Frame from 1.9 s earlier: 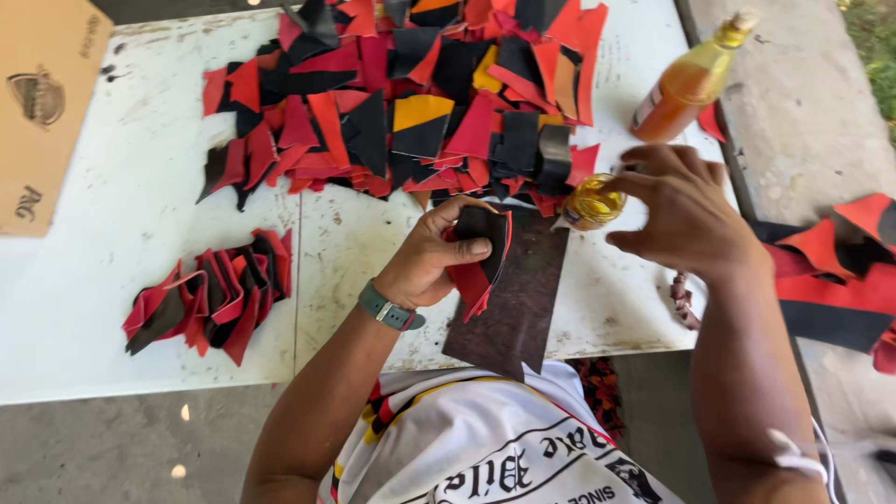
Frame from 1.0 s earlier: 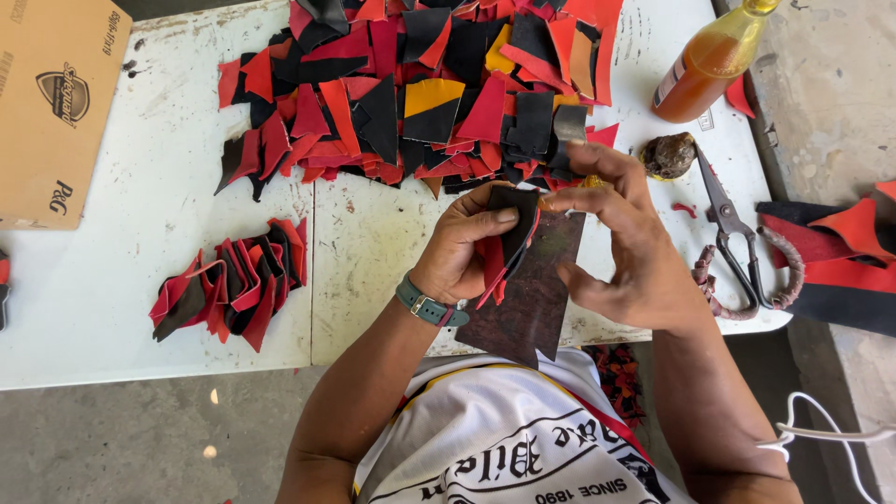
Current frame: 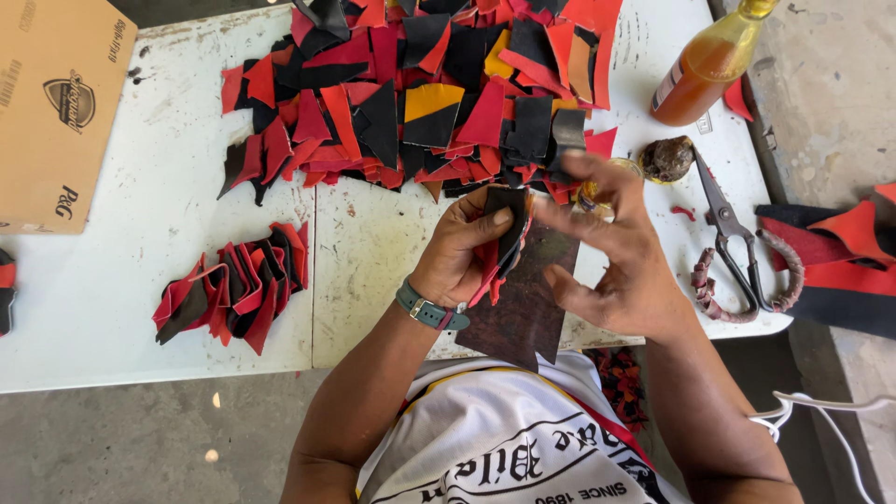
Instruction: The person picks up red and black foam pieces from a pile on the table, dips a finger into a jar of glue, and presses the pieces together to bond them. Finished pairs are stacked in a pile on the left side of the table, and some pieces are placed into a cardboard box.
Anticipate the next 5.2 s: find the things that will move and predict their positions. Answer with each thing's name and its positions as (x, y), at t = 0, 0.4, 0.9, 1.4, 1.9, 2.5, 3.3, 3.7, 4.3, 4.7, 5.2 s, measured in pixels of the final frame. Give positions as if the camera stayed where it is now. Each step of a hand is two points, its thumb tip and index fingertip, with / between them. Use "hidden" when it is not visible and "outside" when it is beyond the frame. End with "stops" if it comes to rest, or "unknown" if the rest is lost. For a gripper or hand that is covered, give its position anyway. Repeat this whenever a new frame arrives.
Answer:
bunch of black and crimson foam pieces: (504, 238) (493, 201) (481, 226) (485, 233) (467, 221) (458, 225) (443, 225) (466, 230) (486, 218) (475, 211) (469, 246)
left hand: (501, 212)/(509, 196) (499, 198)/(491, 160) (478, 223)/(476, 177) (484, 228)/(485, 190) (469, 214)/(460, 172) (468, 238)/(472, 192) (453, 244)/(450, 222) (476, 249)/(479, 224) (492, 239)/(496, 207) (480, 231)/(483, 197) (468, 254)/(464, 220)
right hand: (561, 280)/(552, 213) (518, 243)/(570, 164) (522, 282)/(525, 211) (519, 270)/(520, 197) (513, 301)/(510, 245) (496, 278)/(531, 214) (595, 241)/(592, 198) (633, 244)/(620, 199) (547, 325)/(528, 273) (533, 309)/(528, 269) (515, 306)/(524, 254)

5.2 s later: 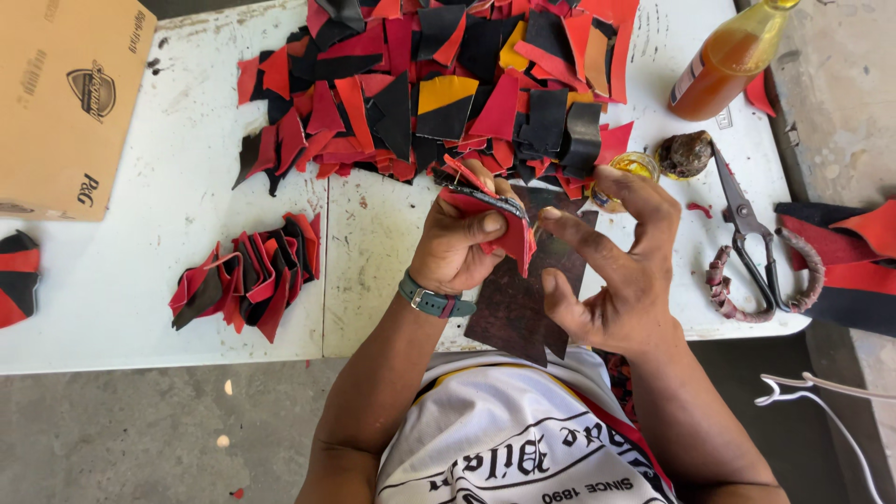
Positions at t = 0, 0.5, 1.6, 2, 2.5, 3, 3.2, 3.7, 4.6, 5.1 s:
bunch of black and crimson foam pieces: (493, 214) (498, 197) (492, 185) (499, 175) (488, 179) (485, 190) (484, 189) (505, 219) (475, 201) (193, 213)
left hand: (492, 223)/(488, 188) (500, 211)/(500, 177) (505, 208)/(503, 184) (495, 196)/(497, 167) (490, 195)/(492, 187) (485, 208)/(490, 192) (480, 207)/(487, 189) (491, 234)/(506, 207) (472, 220)/(464, 186) (205, 231)/(184, 221)
right hand: (541, 272)/(551, 218) (537, 257)/(587, 171) (559, 295)/(560, 251) (540, 226)/(588, 167) (538, 275)/(542, 212) (533, 283)/(531, 216) (524, 308)/(524, 243) (548, 279)/(543, 211) (540, 306)/(525, 254) (550, 279)/(554, 230)

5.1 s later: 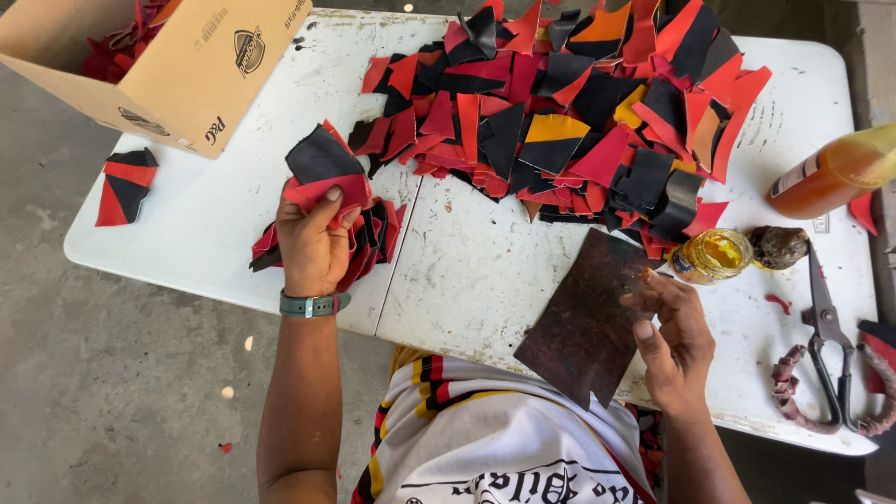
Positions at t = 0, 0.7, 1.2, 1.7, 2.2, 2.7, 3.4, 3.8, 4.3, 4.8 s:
bunch of black and crimson foam pieces: (328, 171) (556, 140) (686, 74) (657, 108) stops
bunch of orange-red, black and crimson foam pieces: (267, 248) (267, 248) (267, 248) (267, 248) (267, 248) (267, 248) (289, 236) (298, 225) (167, 202) (564, 286)
left hand: (334, 189)/(321, 176) (549, 157)/(545, 120) (681, 78)/(669, 41) (649, 52)/outside (373, 197)/(362, 183) (252, 247)/(245, 243) (291, 242)/(273, 235) (282, 232)/(280, 235) (137, 219)/(142, 215) (559, 286)/(556, 260)
right hand: (640, 321)/(652, 278) (628, 314)/(660, 260) (646, 304)/(684, 249) (632, 307)/(666, 252) (550, 292)/(567, 237) (503, 319)/(505, 265) (505, 315)/(509, 270) (505, 314)/(509, 270) (505, 314)/(512, 269) (561, 270)/(620, 211)

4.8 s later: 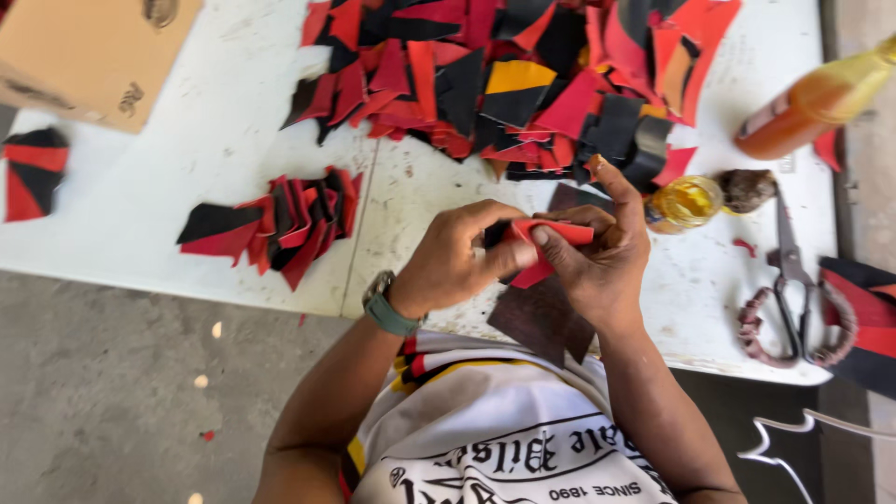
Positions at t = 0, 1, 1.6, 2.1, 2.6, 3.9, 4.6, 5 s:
bunch of orange-red, black and crimson foam pieces: (539, 246) (580, 242) (573, 235) (550, 236) (580, 182) (550, 218) (565, 207) (555, 211)
left hand: (533, 252)/(528, 222) (547, 225)/(542, 218) (536, 229)/(526, 221) (556, 212)/(553, 192) (597, 198)/(599, 171) (576, 210)/(582, 208) (602, 199)/(608, 182) (592, 195)/(599, 190)
right hand: (535, 232)/(595, 161) (601, 222)/(660, 175) (609, 233)/(684, 187) (584, 240)/(635, 171) (622, 196)/(685, 156) (691, 254)/(695, 196) (650, 278)/(664, 209) (651, 268)/(677, 205)

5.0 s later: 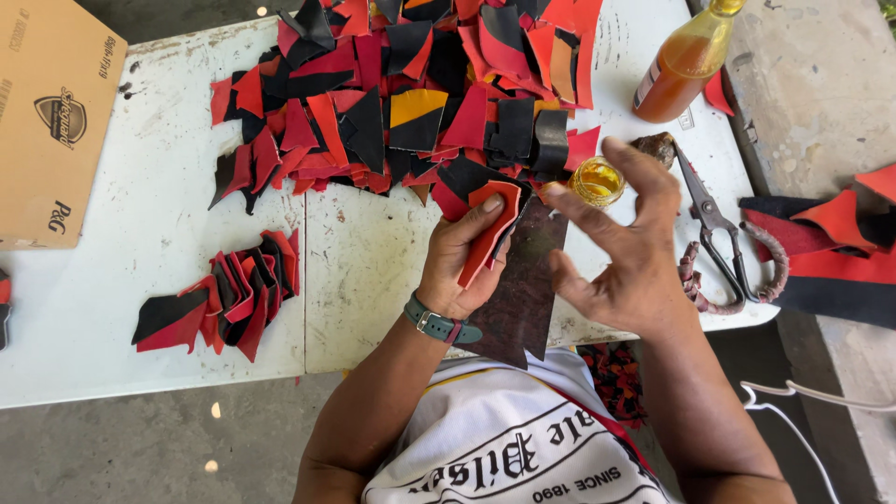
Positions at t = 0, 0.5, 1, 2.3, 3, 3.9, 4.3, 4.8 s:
bunch of orange-red, black and crimson foam pieces: (480, 217) (480, 213) (469, 212) (449, 213) (445, 208) (451, 207) (469, 204) (492, 197)
left hand: (492, 198)/(499, 191) (492, 200)/(491, 179) (481, 198)/(477, 178) (455, 202)/(454, 180) (453, 194)/(454, 180) (461, 218)/(460, 191) (476, 212)/(478, 188) (508, 207)/(505, 174)
right hand: (553, 255)/(552, 192) (537, 278)/(534, 212) (542, 288)/(522, 229) (518, 245)/(521, 177) (502, 275)/(504, 201) (592, 229)/(589, 181) (609, 226)/(598, 177) (575, 271)/(557, 216)

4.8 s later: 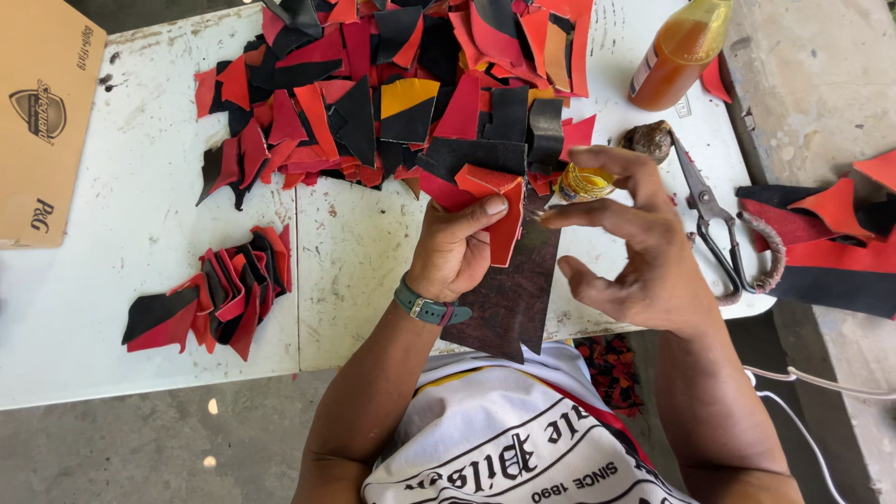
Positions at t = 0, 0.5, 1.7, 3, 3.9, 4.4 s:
left hand: (496, 204)/(494, 169) (491, 204)/(493, 174) (501, 195)/(502, 166) (487, 188)/(490, 162) (478, 198)/(476, 169) (474, 200)/(479, 175)
right hand: (565, 270)/(545, 214) (544, 279)/(538, 236) (578, 284)/(553, 236) (546, 306)/(528, 259) (527, 288)/(508, 249) (515, 274)/(501, 233)

